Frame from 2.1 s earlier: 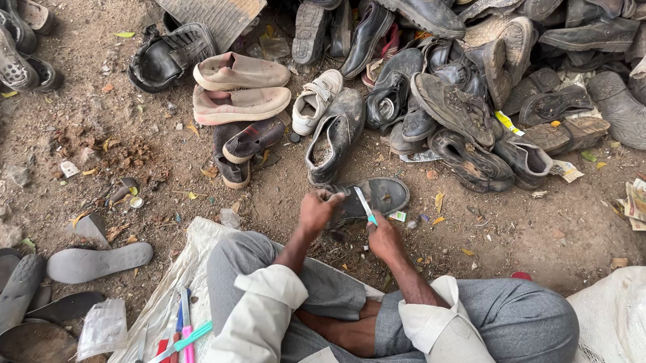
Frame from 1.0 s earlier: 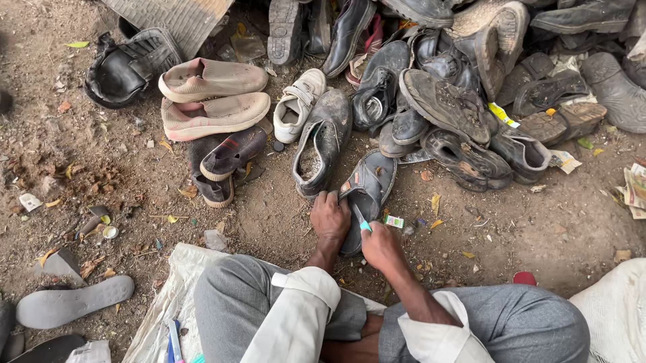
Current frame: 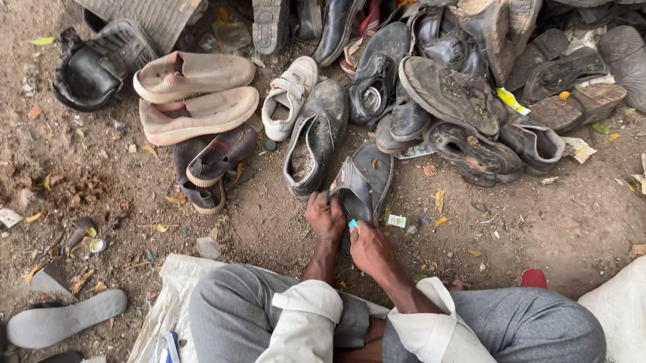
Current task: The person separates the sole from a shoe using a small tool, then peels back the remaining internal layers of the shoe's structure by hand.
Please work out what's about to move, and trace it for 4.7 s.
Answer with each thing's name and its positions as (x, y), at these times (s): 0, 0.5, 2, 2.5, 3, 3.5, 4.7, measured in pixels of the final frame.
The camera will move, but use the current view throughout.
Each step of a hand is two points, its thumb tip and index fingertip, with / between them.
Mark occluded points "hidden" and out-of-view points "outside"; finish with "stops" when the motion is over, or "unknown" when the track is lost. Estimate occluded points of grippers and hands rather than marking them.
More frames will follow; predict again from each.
small knife with teal handle: (352, 222) (357, 232) (343, 228) (342, 235) (349, 243) (358, 251) (379, 253)
grey sandal strap upper: (354, 184) (359, 183) (371, 180) (367, 179) stops
left hand: (334, 193)/(332, 192) (339, 191)/(336, 191) (359, 199)/(348, 185) (358, 203)/(348, 188) (361, 201)/(348, 188) (363, 200)/(349, 186) (359, 198)/(344, 186)
right hand: (354, 230)/(358, 235) (356, 239)/(362, 243) (342, 234)/(344, 243) (346, 243)/(351, 239) (355, 254)/(359, 257) (364, 262)/(370, 261) (386, 267)/(392, 268)

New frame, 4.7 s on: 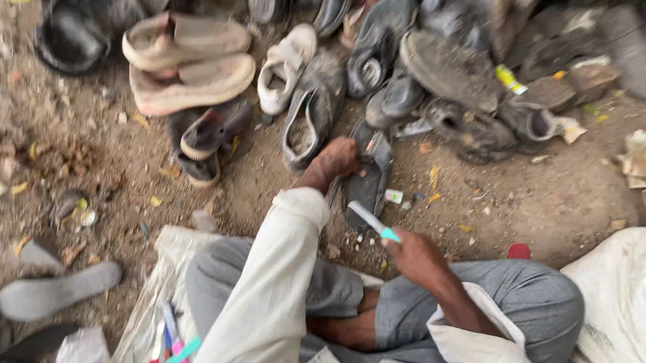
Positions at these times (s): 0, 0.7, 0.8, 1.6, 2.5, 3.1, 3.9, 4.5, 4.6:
small knife with teal handle: (382, 228) (368, 210) (364, 208) (379, 234) (413, 207) (374, 227) (382, 211) (398, 197) (394, 191)
dark grey sandal sole: (367, 175) (348, 193) (347, 191) (357, 195) (359, 170) (356, 172) (367, 173) stops
grey sandal strap upper: (369, 155) (294, 190) (295, 183) (337, 168) (346, 137) (340, 171) (216, 203) hidden hidden
left hand: (363, 176)/(349, 164) (288, 196)/(277, 201) (289, 190)/(282, 195) (334, 168)/(319, 171) (335, 135)/(331, 144) (383, 150)/(366, 143) (221, 215)/(220, 214) (224, 257)/(223, 257) (311, 228)/(291, 215)
right hand: (387, 241)/(393, 243) (373, 224)/(379, 226) (369, 219)/(373, 217) (388, 243)/(393, 246) (421, 222)/(422, 217) (371, 237)/(369, 245) (384, 223)/(392, 225) (402, 208)/(404, 205) (400, 205)/(404, 203)

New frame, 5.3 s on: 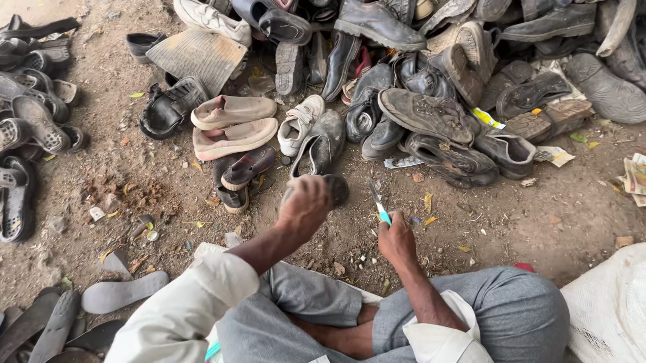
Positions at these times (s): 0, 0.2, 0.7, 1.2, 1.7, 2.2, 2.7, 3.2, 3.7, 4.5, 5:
small knife with teal handle: (382, 210) (386, 204) (377, 202) (372, 210) (373, 185) (367, 174) (362, 186) (368, 176) (368, 175) (373, 197) (371, 202)
dark grey sandal sole: (316, 194) (319, 195) (345, 201) (338, 197) (338, 191) (337, 193) (336, 185) (338, 189) (339, 182) (336, 188) (335, 188)
left hand: (303, 211)/(314, 185) (322, 215)/(334, 190) (339, 217)/(360, 187) (355, 180)/(336, 180) (349, 163)/(336, 172) (350, 165)/(336, 174) (344, 158)/(336, 170) (346, 161)/(334, 173) (344, 155)/(334, 168) (345, 161)/(332, 173) (345, 160)/(333, 171)
right hand: (387, 221)/(389, 220) (388, 217)/(389, 217) (375, 209)/(370, 207) (370, 215)/(367, 215) (373, 194)/(380, 175) (366, 185)/(374, 168) (363, 213)/(369, 187) (370, 188)/(376, 172) (367, 194)/(375, 172) (376, 211)/(382, 192) (375, 217)/(382, 196)

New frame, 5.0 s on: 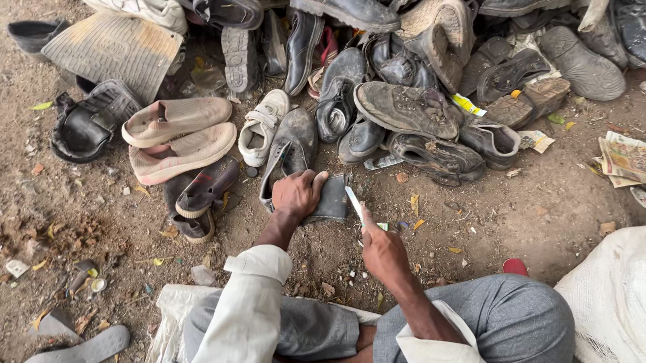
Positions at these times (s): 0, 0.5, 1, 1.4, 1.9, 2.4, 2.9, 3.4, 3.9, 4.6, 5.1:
small knife with teal handle: (360, 215) (369, 243) (356, 212) (362, 244) (359, 212) (351, 218) (349, 218) (350, 239) (366, 213) (359, 213) (369, 252)
right hand: (367, 232)/(371, 206) (379, 256)/(378, 233) (359, 232)/(365, 209) (370, 259)/(372, 235) (356, 227)/(365, 206) (349, 236)/(358, 213) (346, 240)/(358, 215) (348, 253)/(360, 225) (361, 230)/(372, 207) (360, 232)/(365, 207) (377, 267)/(378, 238)

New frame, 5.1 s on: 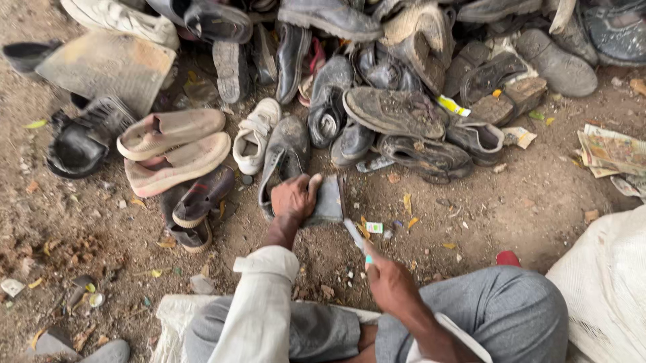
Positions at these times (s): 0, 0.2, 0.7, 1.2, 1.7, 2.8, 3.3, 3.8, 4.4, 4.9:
small knife with teal handle: (362, 248) (355, 214) (357, 235) (354, 233) (365, 227) (351, 205) (392, 210) (385, 204) (376, 208) (363, 210)
dark grey sandal sole: (315, 201) (314, 195) (316, 200) (315, 198) (316, 195) (321, 198) (318, 198) (324, 209) (327, 208) (333, 221)
left hand: (320, 174)/(307, 188) (319, 174)/(308, 186) (322, 178)/(311, 186) (320, 175)/(308, 187) (319, 172)/(308, 186) (322, 175)/(309, 188) (325, 175)/(309, 187) (351, 194)/(342, 180) (359, 231)/(341, 214) (360, 244)/(343, 227)
right hand: (370, 263)/(371, 234) (359, 233)/(360, 208) (365, 253)/(365, 223) (363, 250)/(362, 222) (370, 250)/(372, 222) (353, 223)/(357, 202) (391, 225)/(397, 203) (377, 215)/(380, 205) (368, 218)/(368, 211) (353, 219)/(360, 215)

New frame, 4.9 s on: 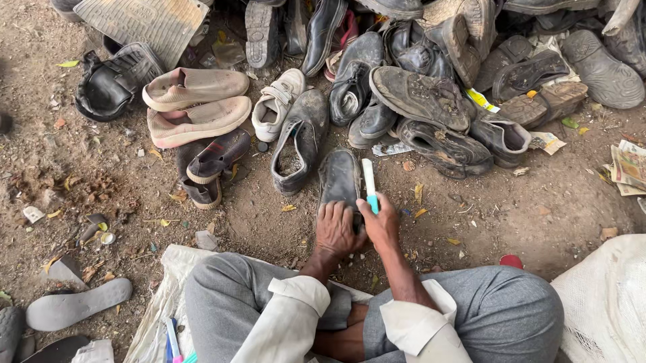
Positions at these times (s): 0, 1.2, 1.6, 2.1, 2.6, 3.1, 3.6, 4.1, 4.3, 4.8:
small knife with teal handle: (371, 195) (379, 196) (380, 190) (387, 219) (372, 218) (377, 246) (377, 250) (375, 254) (365, 249) (364, 268)
dark grey sandal sole: (341, 200) (350, 199) (353, 186) (352, 191) (353, 192) (357, 195) stops
left hand: (363, 226)/(350, 207) (355, 226)/(346, 204) (358, 217)/(348, 201) (360, 197)/(352, 205) (362, 200)/(353, 206) (361, 202)/(354, 208) (360, 198)/(355, 206) (356, 196)/(354, 205) (353, 194)/(354, 200) (349, 191)/(353, 201)
right hand: (361, 202)/(368, 199) (363, 199)/(371, 206) (362, 192)/(366, 198) (386, 229)/(391, 224) (371, 226)/(376, 219) (378, 255)/(382, 247) (376, 259)/(379, 252) (372, 262)/(376, 259) (363, 259)/(366, 255) (360, 272)/(364, 270)

